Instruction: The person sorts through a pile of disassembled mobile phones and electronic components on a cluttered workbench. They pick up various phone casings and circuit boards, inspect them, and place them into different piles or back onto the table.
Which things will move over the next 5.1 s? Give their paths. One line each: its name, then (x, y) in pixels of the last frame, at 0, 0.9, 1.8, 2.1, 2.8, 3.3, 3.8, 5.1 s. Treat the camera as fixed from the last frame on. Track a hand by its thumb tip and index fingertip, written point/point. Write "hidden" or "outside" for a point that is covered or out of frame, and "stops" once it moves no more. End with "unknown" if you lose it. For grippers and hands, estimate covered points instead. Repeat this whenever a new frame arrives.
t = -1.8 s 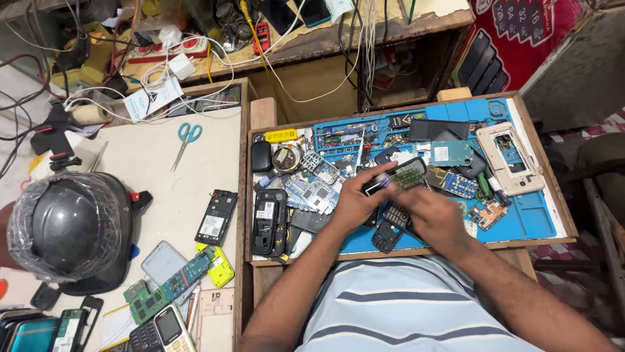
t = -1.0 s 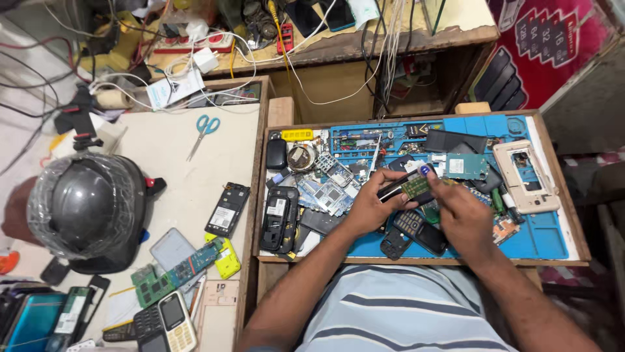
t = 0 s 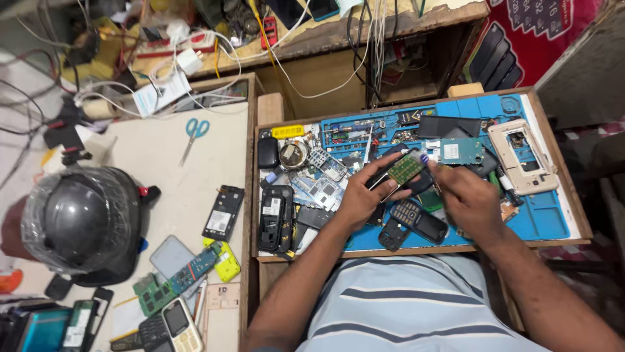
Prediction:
pink, white and blue toothbrush: (426, 159) (397, 185) (469, 171) (438, 188) (430, 185) (438, 189) (437, 188) (437, 181)
green keypad circuit board with screen: (397, 173) (398, 174) (413, 183) (409, 196) (411, 195) (415, 195) (414, 196) (418, 190)
black phone front housing with keypad membrane: (408, 161) (410, 164) (422, 173) (402, 196) (403, 195) (406, 194) (406, 196) hidden
left hand: (396, 182)/(401, 157) (397, 182)/(401, 157) (410, 192)/(416, 175) (415, 201)/(417, 188) (417, 198)/(416, 188) (418, 199)/(414, 189) (415, 199)/(412, 187) (421, 203)/(422, 174)
right hand: (441, 187)/(421, 168) (437, 198)/(413, 182) (446, 180)/(466, 151) (436, 203)/(442, 187) (430, 205)/(432, 188) (430, 211)/(433, 187) (429, 208)/(432, 184) (426, 198)/(431, 174)

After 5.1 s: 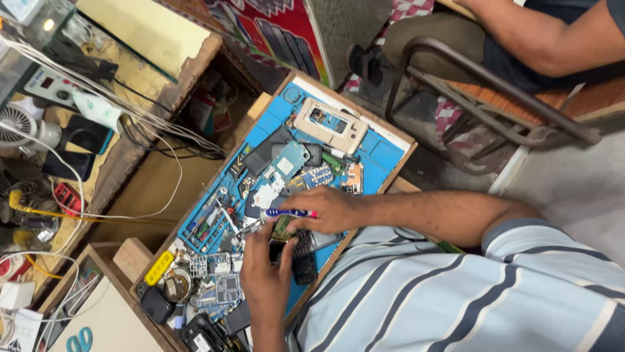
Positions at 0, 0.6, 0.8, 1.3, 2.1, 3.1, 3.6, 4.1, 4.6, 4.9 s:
pink, white and blue toothbrush: (288, 212) (297, 204) (309, 190) (316, 207) (334, 204) (311, 205) (298, 219) (308, 198) stops
green keypad circuit board with screen: (281, 235) (276, 231) (280, 224) (289, 230) (302, 229) (288, 231) (276, 238) (282, 231) stops
black phone front housing with keypad membrane: hidden hidden (284, 219) (295, 236) (297, 222) (283, 224) (271, 233) (277, 224) stops
left hand: (292, 242)/(270, 222) (280, 242)/(258, 219) (279, 240)/(259, 222) (287, 240)/(275, 223) (289, 246)/(280, 233) (282, 241)/(278, 226) (277, 240)/(270, 226) (280, 241)/(274, 228) (282, 238)/(277, 227) (285, 239)/(278, 228)
right hand: (292, 233)/(280, 211) (295, 225)/(279, 208) (302, 218)/(290, 197) (310, 230)/(299, 208) (323, 225)/(312, 200) (302, 226)/(288, 202) (289, 233)/(282, 216) (296, 220)/(293, 196) (298, 220)/(290, 203) (297, 220)/(292, 209)

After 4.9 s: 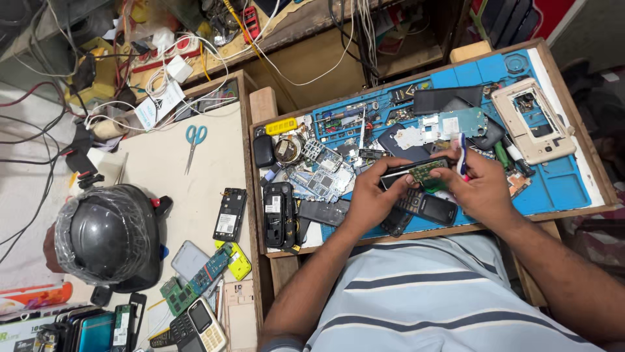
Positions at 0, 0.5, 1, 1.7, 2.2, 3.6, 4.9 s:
pink, white and blue toothbrush: (462, 158) (464, 160) (471, 173) (472, 180) (475, 175) (453, 167) (422, 210)
green keypad circuit board with screen: (415, 174) (417, 173) (412, 180) (422, 183) (416, 178) (403, 171) (427, 172)
black phone front housing with keypad membrane: (415, 165) (417, 165) (436, 180) (437, 186) (429, 190) (426, 168) (437, 164)
left hand: (410, 180)/(409, 167) (410, 174)/(407, 159) (409, 178)/(411, 164) (423, 194)/(422, 167) (408, 179)/(409, 168) (388, 171)/(391, 162) (396, 170)/(393, 164)
right hand: (435, 172)/(434, 160) (435, 175)/(439, 152) (440, 194)/(443, 155) (435, 202)/(444, 159) (440, 203)/(441, 161) (441, 188)/(451, 154) (428, 241)/(441, 202)

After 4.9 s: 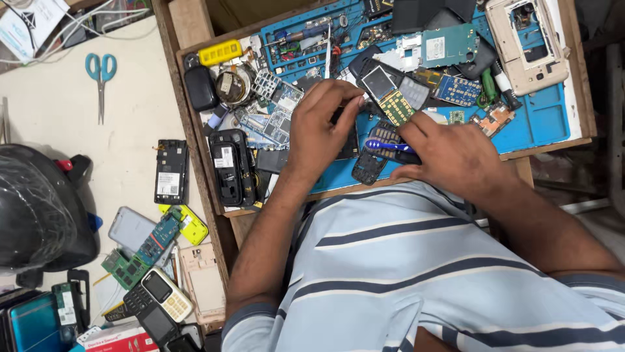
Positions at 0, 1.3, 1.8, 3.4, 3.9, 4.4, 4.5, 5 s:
pink, white and blue toothbrush: (388, 146) (473, 90) (448, 65) (415, 103) (430, 96) stops
black keypad phone with yellow back: (393, 143) (379, 92) (319, 86) hidden (471, 80) (492, 66) (489, 63) (473, 76)
left hand: (360, 102)/(357, 94) (370, 107)/(366, 97) (307, 83)/(310, 73) unknown
right hand: (394, 179)/(409, 134) (442, 94)/(440, 76) (448, 96)/(457, 53) (457, 120)/(443, 120) (472, 107)/(459, 107) (489, 87)/(485, 80) (493, 89)/(485, 80) (486, 103)/(476, 84)

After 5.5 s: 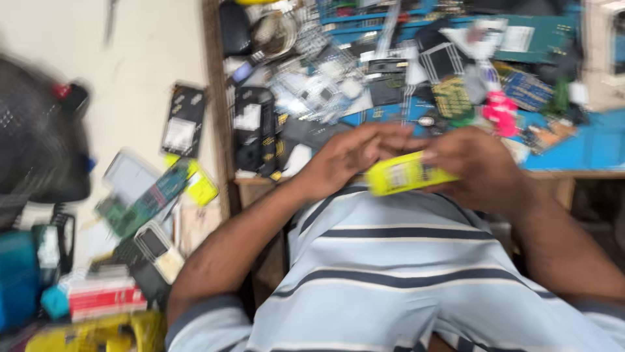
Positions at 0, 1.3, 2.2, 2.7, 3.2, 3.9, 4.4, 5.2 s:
black keypad phone with yellow back: (412, 172) (384, 119) (391, 119) (395, 118) (383, 112) (381, 112) (378, 107) (374, 108)
rounded black phone back cover: hidden hidden (566, 19) (535, 11) (622, 26) (478, 81) (429, 132) (575, 5)
flat black rectangular phone panel: hidden hidden (533, 7) (530, 51) (548, 56) (548, 56) (548, 56) (548, 42)
left hand: (381, 156)/(407, 124) (373, 108)/(390, 94) (393, 124)/(393, 80) (397, 123)/(399, 78) (387, 122)/(376, 72) (382, 108)/(379, 78) (381, 104)/(378, 73) (376, 98)/(376, 78)
right hand: (425, 191)/(426, 158) (598, 15)/(603, 17) outside (566, 34)/(590, 15) outside/(613, 53) (510, 100)/(492, 105) (446, 148)/(442, 133) (547, 62)/(574, 23)

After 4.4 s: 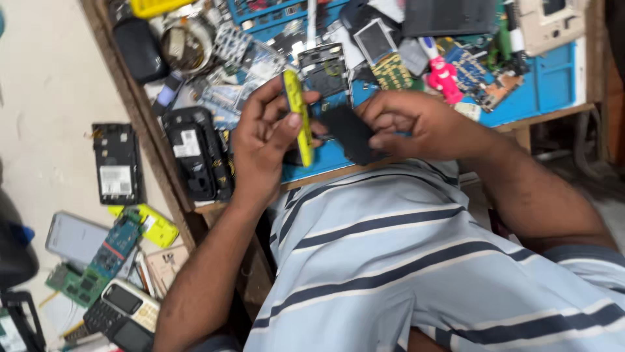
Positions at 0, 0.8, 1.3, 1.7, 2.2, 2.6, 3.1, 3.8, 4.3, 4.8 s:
green keypad circuit board with screen: (385, 59) (385, 59) (385, 59) (385, 59) (362, 40) (359, 30) (361, 19) (400, 13) (429, 9) (422, 19)
black phone front housing with keypad membrane: (391, 39) (391, 39) (391, 39) (380, 18) (363, 9) (354, 19) (352, 8) (399, 17) (391, 6) (387, 9)
black keypad phone with yellow back: (297, 117) (292, 118) (291, 119) (290, 116) (279, 114) (270, 112) (268, 110) (279, 114) (277, 109) (216, 117)
rounded black phone back cover: (352, 134) outside outside outside outside stops
flat black rectangular phone panel: (450, 16) (439, 12) (443, 5) outside outside stops
left hand: (296, 115)/(286, 80) (289, 110)/(287, 85) (287, 107)/(287, 87) (285, 105)/(286, 84) (274, 99)/(274, 81) (263, 99)/(267, 83) (260, 97)/(267, 82) (272, 101)/(273, 82) (267, 97)/(275, 81) (183, 115)/(203, 87)
right hand: (376, 141)/(369, 126) (448, 29)/outside (468, 10)/outside (413, 54)/(413, 37) (365, 89)/(363, 33) (378, 66)/(367, 30) (367, 68)/(368, 19) (408, 35)/outside (419, 39)/(399, 5) (369, 86)/(370, 47)

